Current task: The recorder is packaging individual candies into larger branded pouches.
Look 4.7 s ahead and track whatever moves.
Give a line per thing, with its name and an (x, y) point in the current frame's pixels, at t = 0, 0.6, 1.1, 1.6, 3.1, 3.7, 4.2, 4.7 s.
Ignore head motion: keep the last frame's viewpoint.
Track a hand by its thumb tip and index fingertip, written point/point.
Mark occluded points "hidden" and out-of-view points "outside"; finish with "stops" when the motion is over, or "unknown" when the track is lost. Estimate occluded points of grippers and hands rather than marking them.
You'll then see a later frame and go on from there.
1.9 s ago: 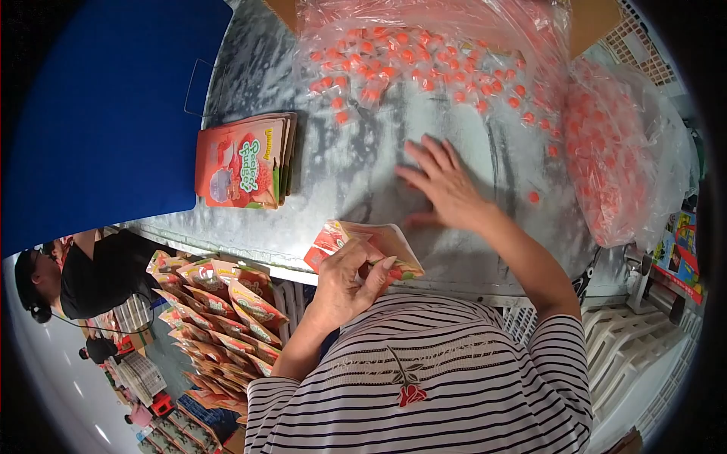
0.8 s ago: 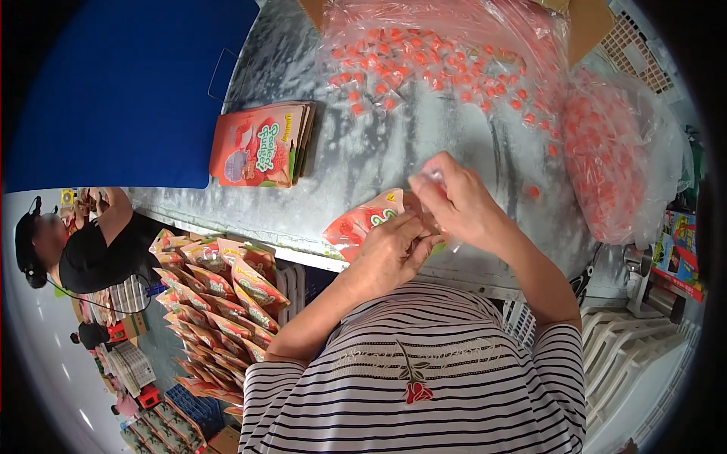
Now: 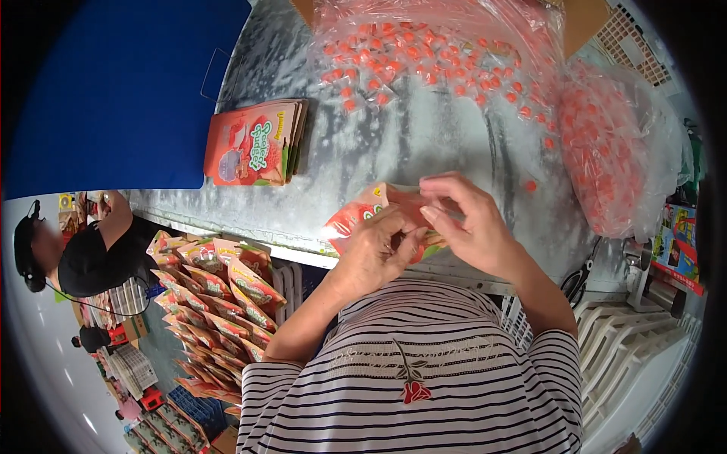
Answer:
pink Peeled Fudge pouch: (375, 216) (392, 222) (397, 223) (400, 223) (396, 217) (397, 215) (392, 218) (434, 213)
handful of wrapped red candies: hidden hidden hidden hidden (510, 143) (509, 160) (479, 187) (518, 182)
left hand: (418, 234)/(413, 235) (422, 247)/(417, 244) (418, 244)/(410, 243) (414, 244)/(410, 242) (416, 233)/(410, 231) (415, 232)/(409, 231) (413, 235)/(407, 236) (439, 239)/(439, 230)
right hand: (432, 211)/(426, 191) (435, 264)/(424, 236) (484, 224)/(486, 221) (480, 191)/(485, 173) (528, 122)/(529, 109) (531, 165)/(546, 140) (462, 200)/(465, 171) (506, 168)/(503, 165)

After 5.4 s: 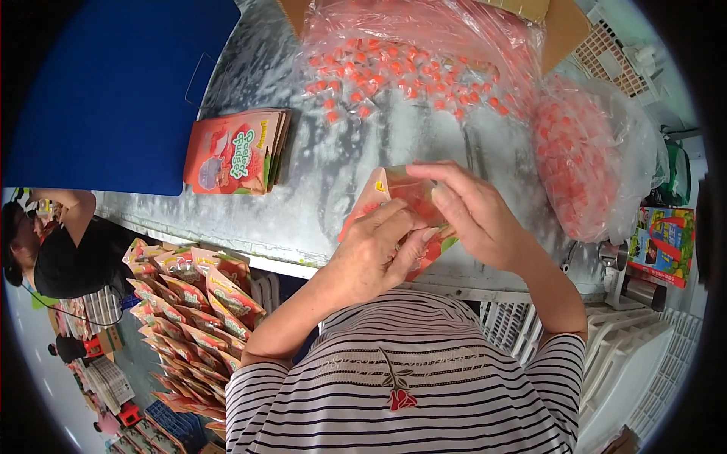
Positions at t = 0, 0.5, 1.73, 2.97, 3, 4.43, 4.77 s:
pink Peeled Fudge pouch: (395, 213) (427, 230) (420, 250) (405, 237) (404, 235) (419, 207) (416, 221)
left hand: (423, 237)/(426, 229) (394, 260)/(380, 227) (410, 232)/(427, 209) (353, 189)/(382, 192) (351, 188)/(379, 191) (365, 183)/(373, 177) (362, 203)/(365, 197)
right hand: (438, 195)/(419, 172) (456, 211)/(445, 203) (415, 275)/(427, 252) (432, 198)/(424, 183) (433, 197)/(424, 185) (436, 173)/(425, 172) (432, 186)/(423, 186)

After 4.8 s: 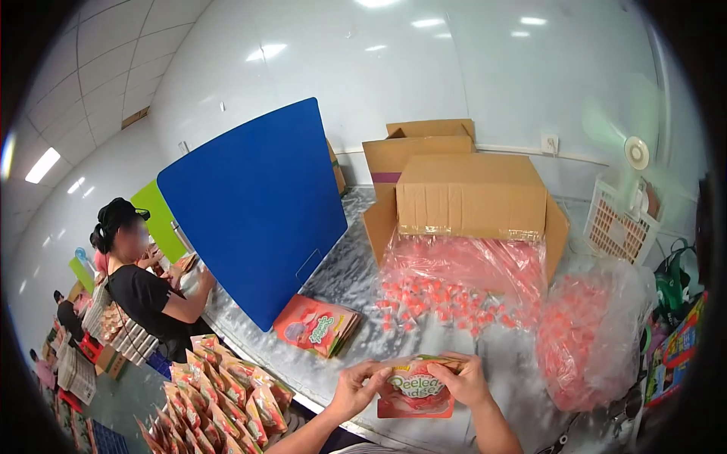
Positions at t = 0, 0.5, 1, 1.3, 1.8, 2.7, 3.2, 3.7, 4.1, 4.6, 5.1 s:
pink Peeled Fudge pouch: (416, 388) (412, 395) (361, 365) (272, 374) (151, 427) outside outside outside outside hidden hidden
left hand: (385, 371)/(389, 370) (391, 375)/(395, 373) (394, 391)/(356, 356) (288, 399)/(260, 371) (166, 433)/(138, 417) outside outside outside outside (298, 383)/(291, 366) (333, 347)/(332, 339)
right hand: (429, 366)/(424, 367) (438, 366)/(429, 364) (366, 386)/(363, 373) (304, 420)/(292, 401) (334, 397)/(329, 395) (332, 402)/(326, 400) (333, 402)/(328, 400) (332, 403)/(327, 402) (331, 405)/(326, 403) (376, 406)/(373, 403) (404, 409)/(401, 406)

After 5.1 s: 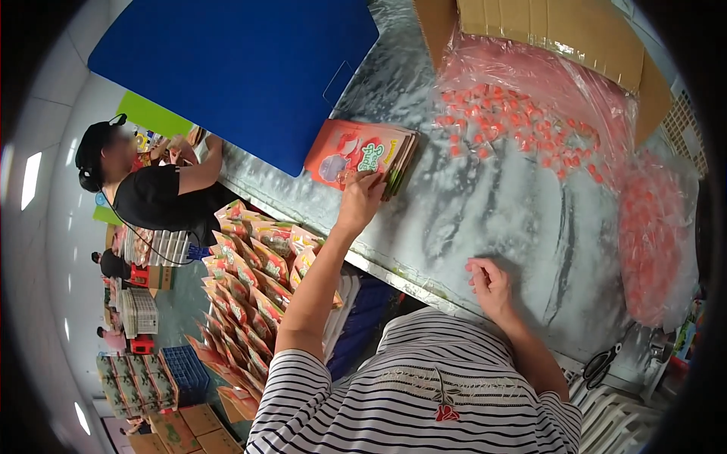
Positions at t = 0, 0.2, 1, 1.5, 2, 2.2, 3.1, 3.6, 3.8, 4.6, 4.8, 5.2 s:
pink Peeled Fudge pouch: (357, 155) (353, 158) (436, 248) (438, 266) (439, 273) (444, 268) (459, 269) (450, 271) (448, 273) (474, 270) (490, 268) (490, 275)
handful of wrapped red candies: hidden hidden hidden hidden hidden hidden (525, 164) (526, 239) (526, 239) (537, 262) (550, 253) (519, 252)
left hand: (384, 186)/(380, 175) (375, 186)/(373, 183) (456, 278)/(455, 291) (437, 298)/(464, 275) (426, 300)/(437, 292) (461, 299)/(462, 290) (461, 292)/(462, 288) (445, 282)/(448, 280) (444, 281)/(446, 279) (466, 272)/(471, 266) (493, 271)/(490, 264) (494, 302)/(497, 295)
right hand: (474, 267)/(469, 263) (472, 268)/(468, 263) (472, 260)/(472, 269) (454, 283)/(453, 278) (463, 274)/(466, 273) (467, 273)/(470, 264) (524, 181)/(537, 157) (581, 239)/(581, 229) (578, 235)/(576, 224) (529, 255)/(535, 243) (547, 234)/(546, 233) (522, 233)/(513, 235)

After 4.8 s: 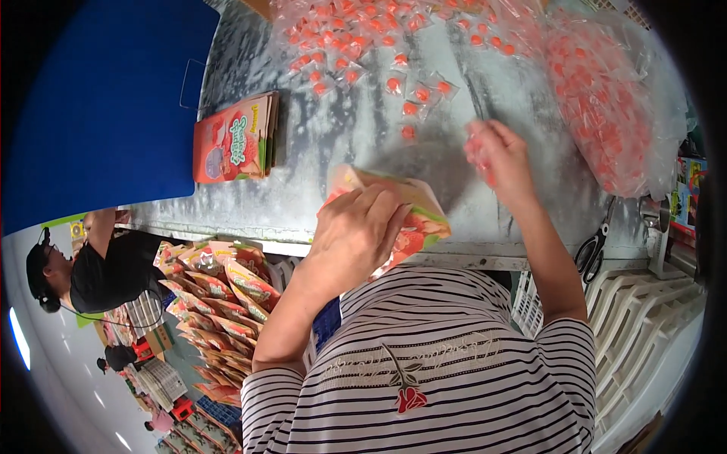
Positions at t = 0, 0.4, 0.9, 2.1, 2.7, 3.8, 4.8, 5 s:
pink Peeled Fudge pouch: (386, 216) (391, 221) (383, 222) (381, 228) (355, 231) (358, 227) (375, 213) (376, 212)
handful of wrapped red candies: (479, 153) (428, 173) hidden hidden hidden hidden hidden hidden
handful of wrapped red candies: hidden hidden hidden hidden hidden (426, 139) (459, 140) (411, 168)
left hand: (403, 209)/(394, 204) (423, 243)/(421, 234) (403, 233)/(398, 223) (390, 227)/(390, 222) (382, 249)/(372, 240) (381, 246)/(374, 237) (398, 206)/(388, 204) (412, 211)/(407, 205)
right hand: (464, 134)/(464, 133) (418, 151)/(411, 157) (429, 161)/(422, 156) unknown

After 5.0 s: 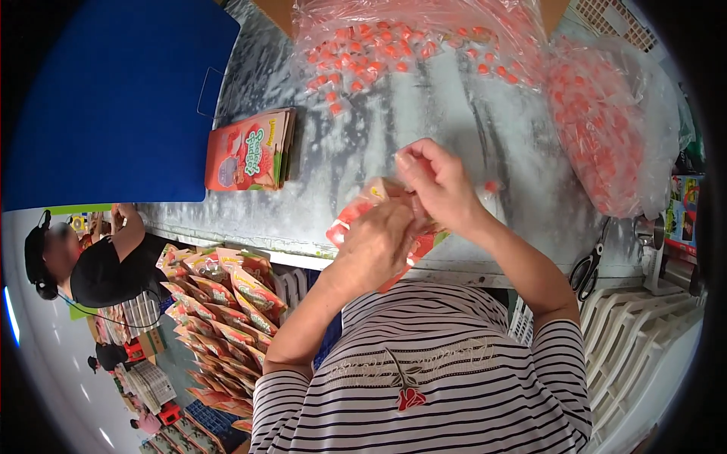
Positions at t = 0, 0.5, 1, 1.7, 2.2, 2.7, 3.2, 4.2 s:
pink Peeled Fudge pouch: (384, 227) (387, 228) (325, 230) (361, 220) (339, 212) (352, 208) (353, 203) (352, 235)
handful of wrapped red candies: hidden hidden hidden hidden hidden (367, 84) (358, 110) (397, 181)
left hand: (417, 227)/(413, 221) (386, 230)/(387, 220) (311, 229)/(307, 233) (377, 230)/(377, 217) (388, 230)/(377, 225) (364, 216)/(358, 212) (362, 211)/(357, 205) (353, 249)/(348, 242)
right hand: (401, 159)/(403, 164) (443, 190)/(437, 160) (379, 209)/(370, 187) (378, 188)/(374, 172) (392, 199)/(359, 180) (366, 91)/(361, 74) (336, 132)/(334, 95) (386, 190)/(376, 158)

